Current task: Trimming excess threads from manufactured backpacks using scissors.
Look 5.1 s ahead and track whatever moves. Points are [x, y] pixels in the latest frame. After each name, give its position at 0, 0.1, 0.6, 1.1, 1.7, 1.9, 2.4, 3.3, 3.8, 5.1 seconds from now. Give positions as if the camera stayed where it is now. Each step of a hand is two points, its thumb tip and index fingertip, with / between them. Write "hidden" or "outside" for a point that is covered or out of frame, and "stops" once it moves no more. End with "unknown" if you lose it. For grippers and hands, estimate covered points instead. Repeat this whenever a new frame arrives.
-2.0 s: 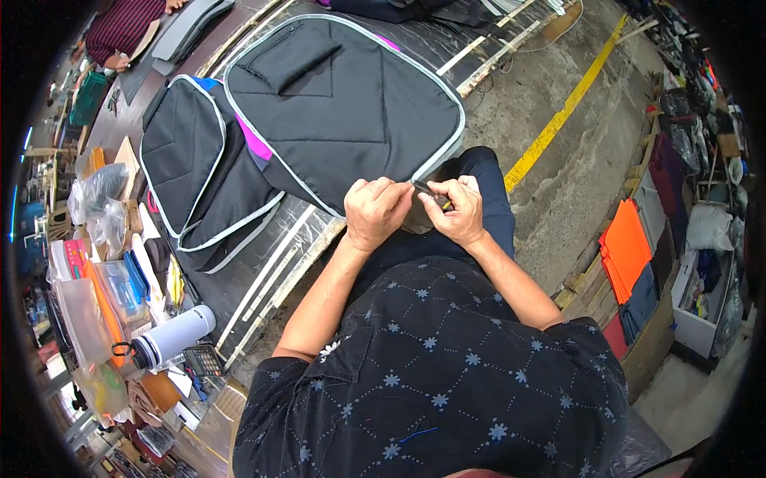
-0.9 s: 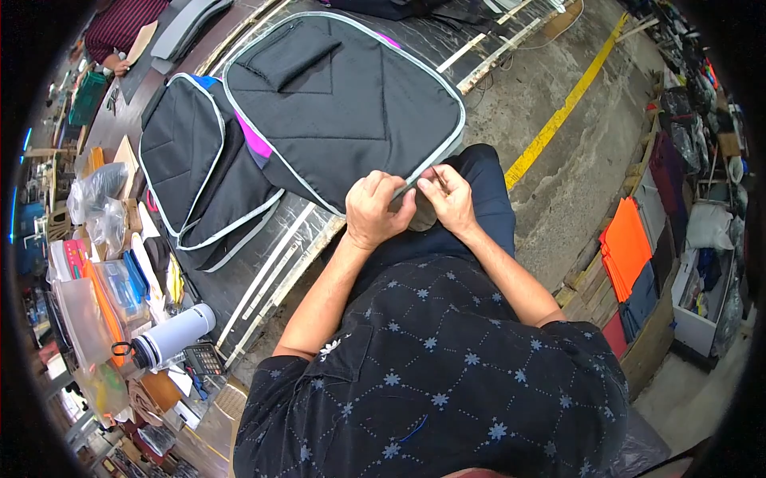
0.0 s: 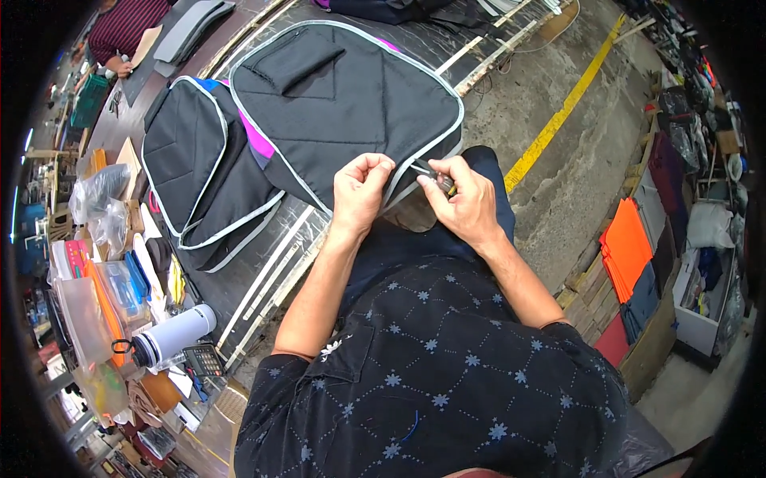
small metal thread snips: [436, 178] [433, 183] [427, 186] [435, 179] [434, 178] [431, 178] [430, 193] [466, 166] [464, 132] [456, 171]
left hand: [388, 160]/[392, 164] [391, 164]/[394, 167] [396, 174]/[399, 178] [398, 187]/[397, 183] [397, 185]/[394, 183] [394, 190]/[391, 193] [402, 198]/[399, 197] [410, 207]/[407, 192] [363, 187]/[372, 175] [421, 160]/[419, 160]
right hand: [425, 177]/[437, 162] [421, 183]/[430, 172] [418, 183]/[428, 177] [412, 180]/[415, 184] [414, 178]/[415, 182] [413, 179]/[415, 180] [418, 195]/[430, 182] [445, 162]/[448, 158] [447, 123]/[446, 137] [444, 170]/[456, 154]

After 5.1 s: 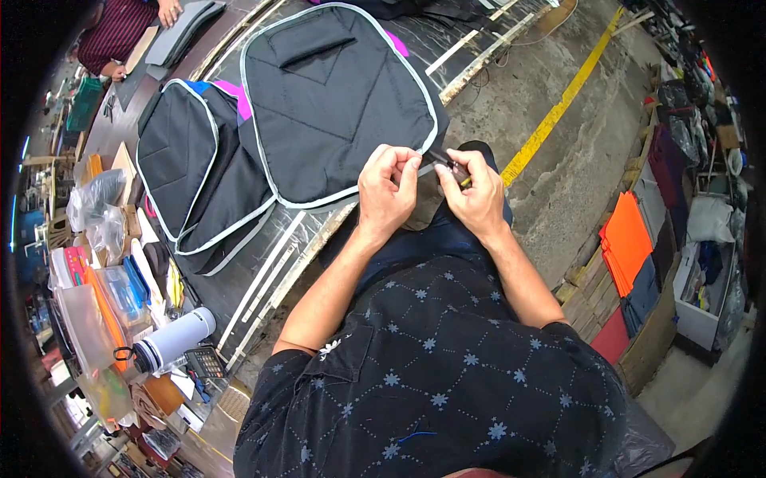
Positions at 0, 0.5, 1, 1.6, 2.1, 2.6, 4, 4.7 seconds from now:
black inside-out backpack with gray binding and magenta sides: [337, 106] [339, 106] [339, 105] [343, 107] [344, 104] [340, 107] [338, 89] [338, 93]
small metal thread snips: [451, 168] [442, 167] [464, 126] hidden hidden hidden hidden [392, 153]
left hand: [415, 159]/[413, 158] [421, 165]/[418, 165] [418, 178]/[417, 166] [299, 188]/[289, 173] [342, 214]/[325, 213] [302, 193]/[291, 208] [353, 166]/[355, 158] [368, 176]/[360, 161]
right hand: [439, 168]/[451, 152] [433, 166]/[441, 157] [446, 117]/[451, 124] [454, 111]/[455, 126] [454, 109]/[459, 129] [455, 111]/[459, 134] [365, 154]/[368, 150] [373, 154]/[371, 162]

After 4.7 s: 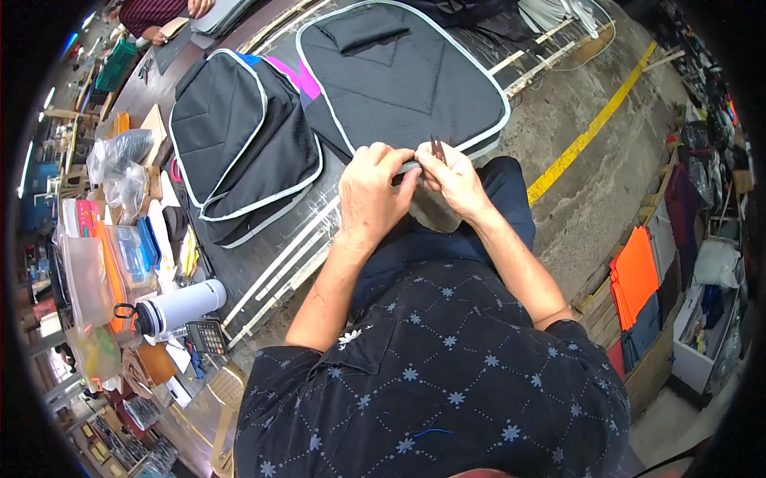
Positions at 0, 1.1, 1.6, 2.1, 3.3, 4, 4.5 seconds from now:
small metal thread snips: [438, 152] [430, 181] stops
left hand: [413, 170]/[408, 154] [397, 164]/[393, 169] [396, 163]/[392, 167] [390, 161]/[388, 166] [399, 182]/[399, 174] stops
right hand: [420, 150]/[416, 158] [418, 181]/[433, 174] [418, 182]/[429, 174] [419, 182]/[431, 176] [410, 184]/[408, 181] stops

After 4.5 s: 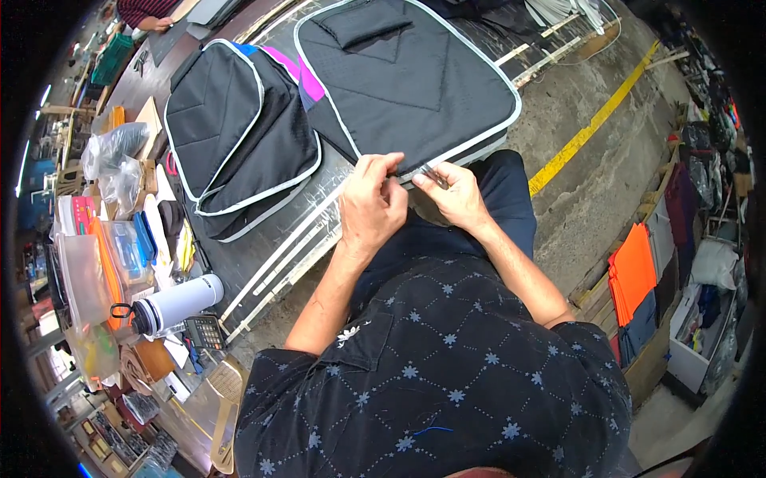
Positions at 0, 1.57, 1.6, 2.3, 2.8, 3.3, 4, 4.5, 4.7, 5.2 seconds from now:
black inside-out backpack with gray binding and magenta sides: [402, 88] [402, 90] [400, 90] [404, 89] [406, 95] [418, 124] [416, 133] [416, 132] [415, 132] [396, 72]
small metal thread snips: [434, 176] [437, 183] [436, 182] [437, 177] [498, 74] [504, 100] [509, 132] [513, 131] [513, 130] outside
left hand: [398, 177]/[399, 166] [357, 177]/[365, 203] [364, 177]/[370, 202] [377, 172]/[386, 177] [385, 201]/[388, 197] [321, 151]/[306, 153] [324, 119]/[333, 124] [324, 119]/[333, 126] [325, 119]/[332, 125] [359, 146]/[363, 145]
right hand: [414, 177]/[413, 176] [415, 187]/[430, 191] [414, 184]/[426, 189] [418, 179]/[415, 194] [479, 68]/[487, 72] [485, 83]/[482, 88] [492, 128]/[490, 127] [495, 126]/[492, 125] [495, 125]/[493, 123] [465, 2]/outside

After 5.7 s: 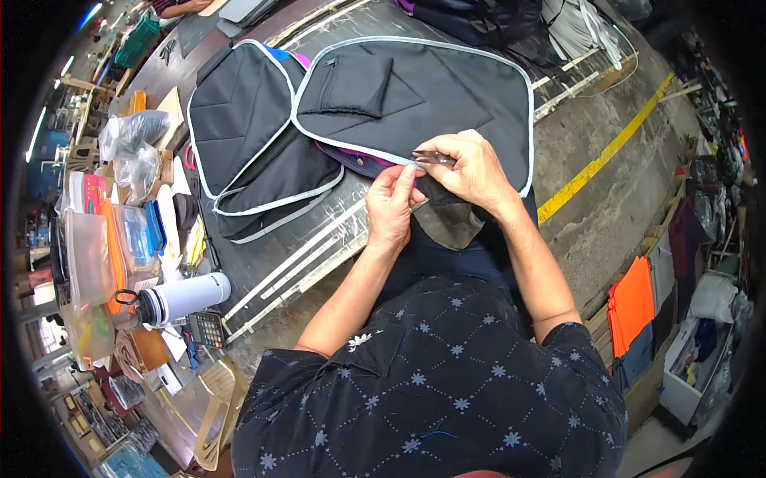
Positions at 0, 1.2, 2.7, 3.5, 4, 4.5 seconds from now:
small metal thread snips: [433, 159] [405, 138] [392, 139] hidden hidden hidden
left hand: [408, 166]/[413, 166] [343, 148]/[344, 136] [353, 153]/[351, 149] [280, 170]/[294, 202] [368, 152]/[375, 187] [331, 121]/[313, 100]
right hand: [426, 162]/[424, 152] [389, 143]/[390, 145] [378, 147]/[376, 149] [408, 165]/[409, 164] [546, 131]/[542, 145] [495, 188]/[500, 200]

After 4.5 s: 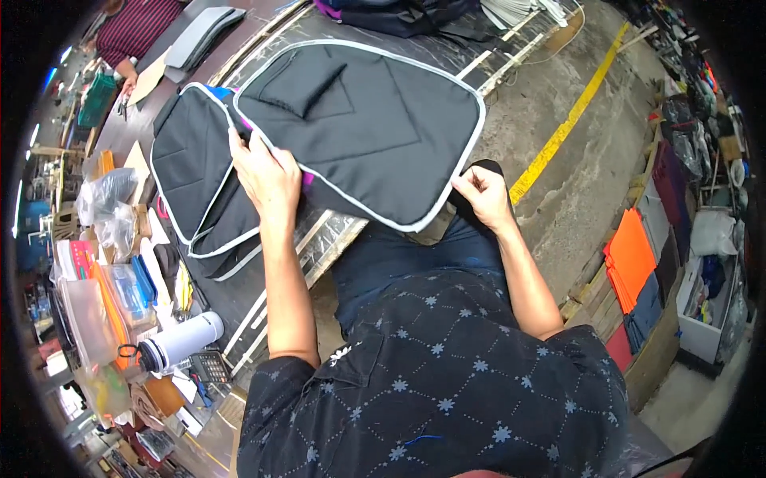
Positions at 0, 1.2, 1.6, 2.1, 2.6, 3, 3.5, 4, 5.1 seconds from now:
black inside-out backpack with gray binding and magenta sides: [365, 131] [376, 148] [376, 148] [380, 58] [356, 98] [368, 105] stops
small metal thread snips: hidden [514, 152] hidden hidden hidden [460, 174] [458, 173] [456, 175] [451, 187]
left hand: [275, 148]/[254, 131] [304, 190]/[280, 168] [247, 101]/[242, 99] [241, 136]/[255, 133] [372, 175]/[374, 175] [396, 185]/[400, 186] [406, 173]/[413, 161] [404, 176]/[406, 171] [405, 172]/[403, 173]
right hand: [452, 175]/[460, 186] [502, 141]/[495, 142] [488, 148]/[487, 148] [550, 24]/[566, 8] [432, 168]/[437, 176] [434, 168]/[432, 172] [431, 172]/[431, 175] [430, 175]/[435, 181] [439, 184]/[452, 175]

